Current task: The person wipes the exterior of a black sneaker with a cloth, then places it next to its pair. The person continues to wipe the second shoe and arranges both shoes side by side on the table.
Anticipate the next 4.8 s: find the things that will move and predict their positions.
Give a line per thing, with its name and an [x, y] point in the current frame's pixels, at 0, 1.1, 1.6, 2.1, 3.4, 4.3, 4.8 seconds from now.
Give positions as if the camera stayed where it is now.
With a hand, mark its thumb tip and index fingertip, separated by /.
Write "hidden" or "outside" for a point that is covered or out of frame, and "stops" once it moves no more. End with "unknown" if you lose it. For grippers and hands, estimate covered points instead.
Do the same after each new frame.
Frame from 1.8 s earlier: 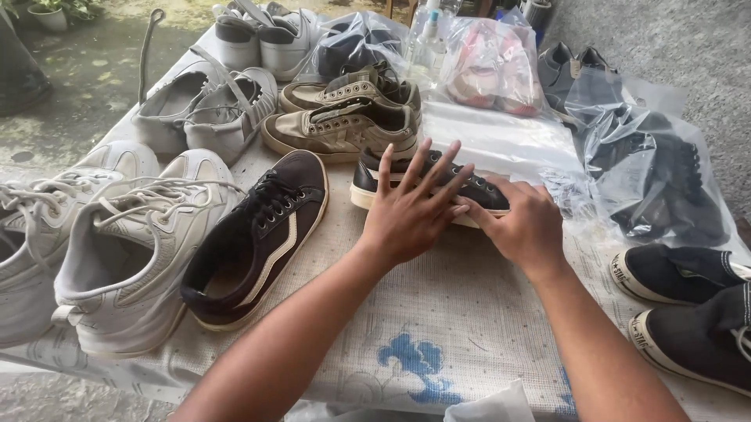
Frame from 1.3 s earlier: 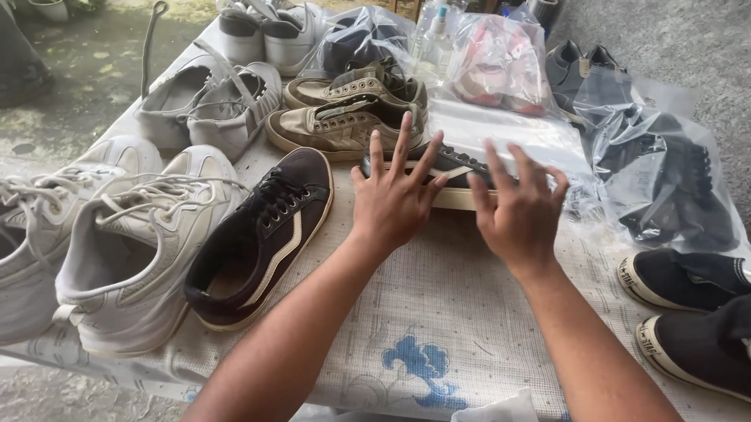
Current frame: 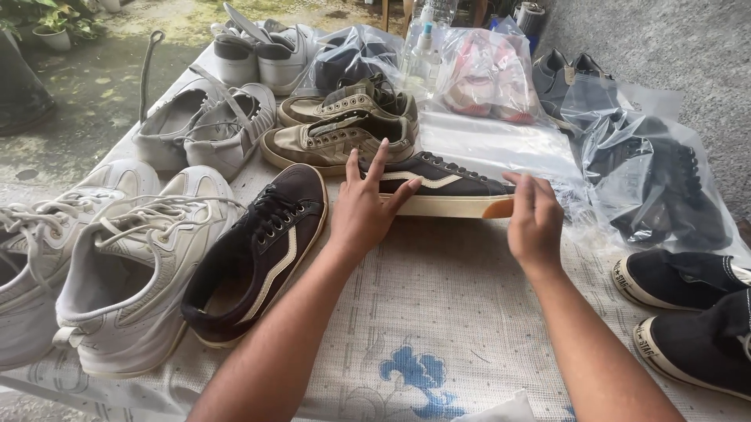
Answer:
black sneaker with white stripe: [444, 188] [447, 186] [442, 190] [440, 190] [439, 189] [441, 183] [452, 209]
left hand: [420, 184]/[383, 141] [423, 177]/[386, 140] [429, 187]/[407, 151] [434, 198]/[379, 141] [432, 198]/[384, 157] [418, 178]/[376, 148] [425, 192]/[380, 133]
right hand: [529, 174]/[506, 170] [528, 176]/[541, 150] [470, 193]/[491, 179] [495, 180]/[494, 174] [476, 192]/[491, 180] [491, 187]/[506, 170] [530, 170]/[497, 181]

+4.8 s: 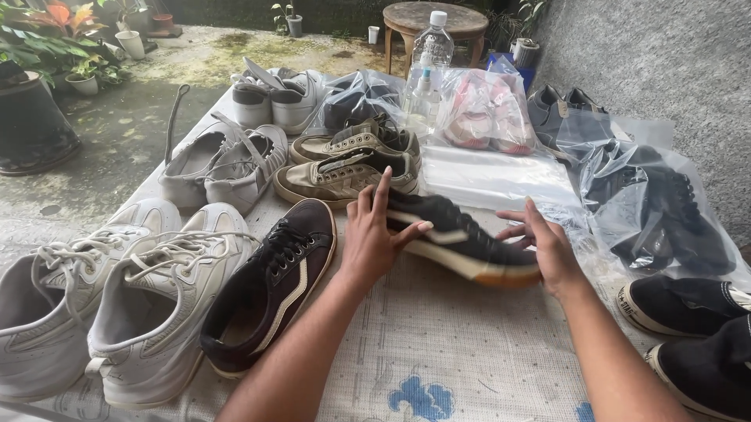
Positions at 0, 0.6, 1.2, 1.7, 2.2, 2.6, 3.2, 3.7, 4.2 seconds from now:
black sneaker with white stripe: [455, 238] [445, 262] [438, 256] [438, 255] [441, 245] [440, 242] [438, 253] stops
left hand: [429, 223]/[386, 169] [459, 237]/[438, 200] [443, 227]/[421, 188] [444, 279]/[421, 218] [445, 253]/[421, 215] [447, 251]/[427, 210] [442, 302]/[427, 224] [456, 250]/[431, 197] [448, 325]/[424, 214]
right hand: [528, 200]/[498, 211] [457, 247]/[461, 204] [430, 278]/[455, 206] [440, 297]/[453, 220] [464, 263]/[457, 214] [462, 262]/[456, 215] [440, 302]/[454, 226] [447, 258]/[464, 207] [441, 290]/[456, 215]

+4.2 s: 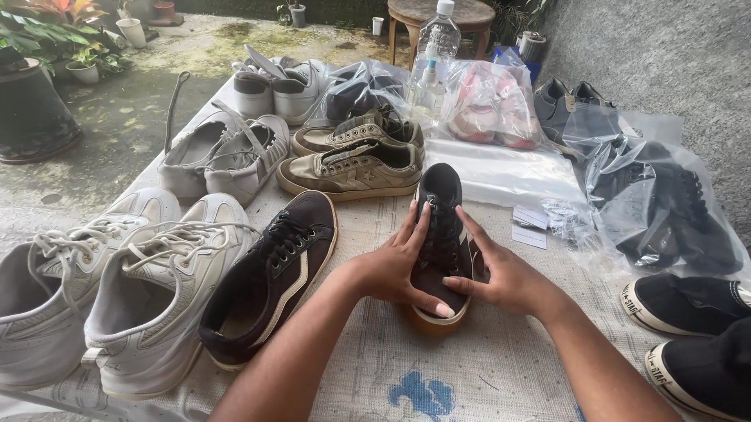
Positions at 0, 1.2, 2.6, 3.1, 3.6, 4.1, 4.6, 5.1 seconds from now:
black sneaker with white stripe: [441, 249] [440, 241] [450, 231] [443, 231] [440, 227] stops
left hand: [450, 321]/[427, 208] [450, 294]/[461, 246] [458, 237]/[448, 217] [457, 248]/[414, 196] [480, 272]/[488, 227] [437, 220]/[402, 192] [437, 220]/[408, 194] [485, 261]/[483, 225]
right hand: [443, 285]/[460, 210] [486, 221]/[478, 201] [488, 220]/[493, 180] [493, 214]/[496, 189] [487, 219]/[493, 196] [511, 212]/[511, 192] [469, 219]/[470, 189] [484, 217]/[499, 187]

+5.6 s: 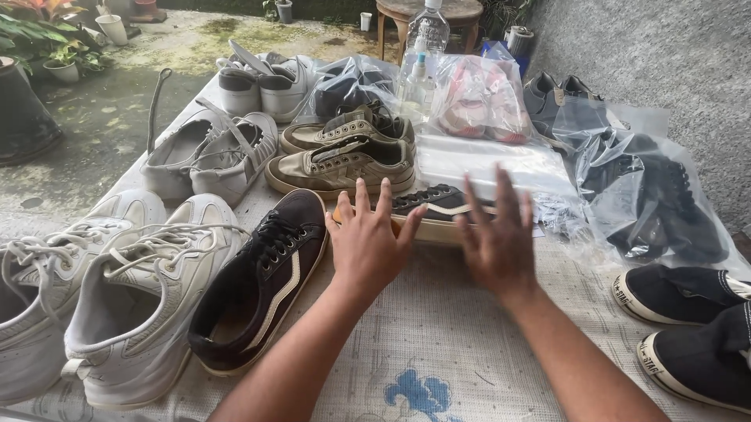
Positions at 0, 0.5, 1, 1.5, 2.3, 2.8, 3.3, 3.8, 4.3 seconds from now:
black sneaker with white stripe: [432, 217] [430, 222] [438, 217] [451, 231] [445, 275] [421, 262] [450, 224] [453, 225] [430, 270]
left hand: [423, 211]/[386, 186] [421, 224]/[371, 193] [423, 214]/[389, 185] [439, 244]/[402, 204] [437, 254]/[425, 205] [391, 197]/[420, 209] [457, 233]/[461, 201] [469, 256]/[460, 196] [404, 208]/[410, 202]
right hand: [457, 213]/[461, 173] [490, 207]/[497, 181] [528, 200]/[522, 179] [570, 194]/[506, 196] [498, 241]/[443, 225] [421, 338]/[429, 238] [479, 251]/[508, 191] [463, 268]/[491, 195] [484, 238]/[454, 218]

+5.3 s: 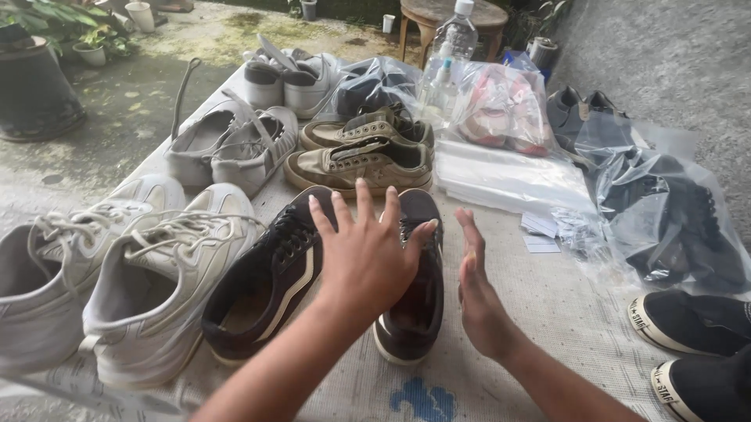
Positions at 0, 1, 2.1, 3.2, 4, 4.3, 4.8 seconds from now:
black sneaker with white stripe: [415, 279] [415, 279] [482, 268] [460, 268] [481, 246] [493, 203] [498, 210]
black sneaker with white stripe: [268, 274] [267, 284] [412, 269] [352, 274] stops
left hand: [434, 227]/[392, 186] [282, 251]/[283, 221] [508, 248]/[480, 202] [384, 253]/[395, 244] [457, 207]/[469, 197] [472, 186]/[473, 155] [487, 206]/[469, 163]
right hand: [467, 257]/[459, 212] [287, 250]/[301, 229] [503, 227]/[496, 205] [447, 267]/[442, 247] [486, 270]/[507, 207] [502, 217]/[529, 172] [549, 214]/[531, 174]

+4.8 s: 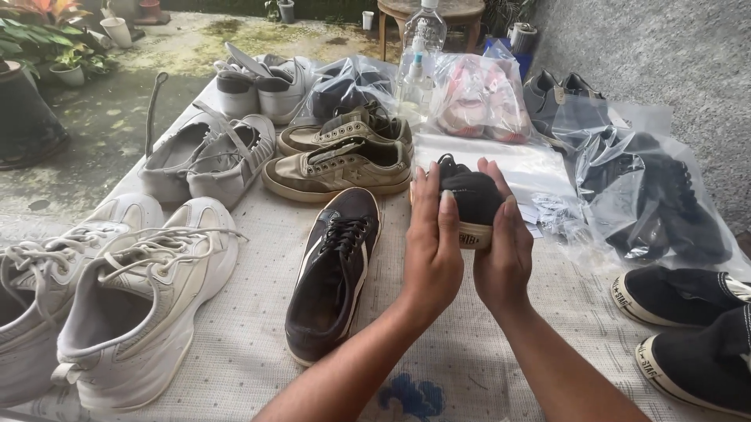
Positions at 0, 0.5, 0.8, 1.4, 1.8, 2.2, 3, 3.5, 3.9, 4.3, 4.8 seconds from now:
black sneaker with white stripe: [469, 203] [437, 246] [433, 245] [452, 246] [451, 232] [455, 226] [466, 234] [468, 234] stops
left hand: [450, 201]/[433, 160] [485, 271]/[468, 246] [469, 279]/[456, 269] [458, 287]/[484, 282] [440, 250]/[465, 237] [464, 222]/[438, 195] [445, 222]/[434, 196] [462, 230]/[435, 196] [464, 241]/[455, 205] [454, 233]/[437, 200] [451, 232]/[431, 196]
right hand: [512, 205]/[494, 166] [513, 230]/[456, 209] [523, 223]/[471, 201] [493, 229]/[475, 191] [468, 242]/[479, 206] [486, 210]/[486, 206] [510, 234]/[510, 222] [506, 236]/[501, 223] [509, 234]/[508, 223] [459, 247]/[456, 221] [551, 227]/[538, 228]

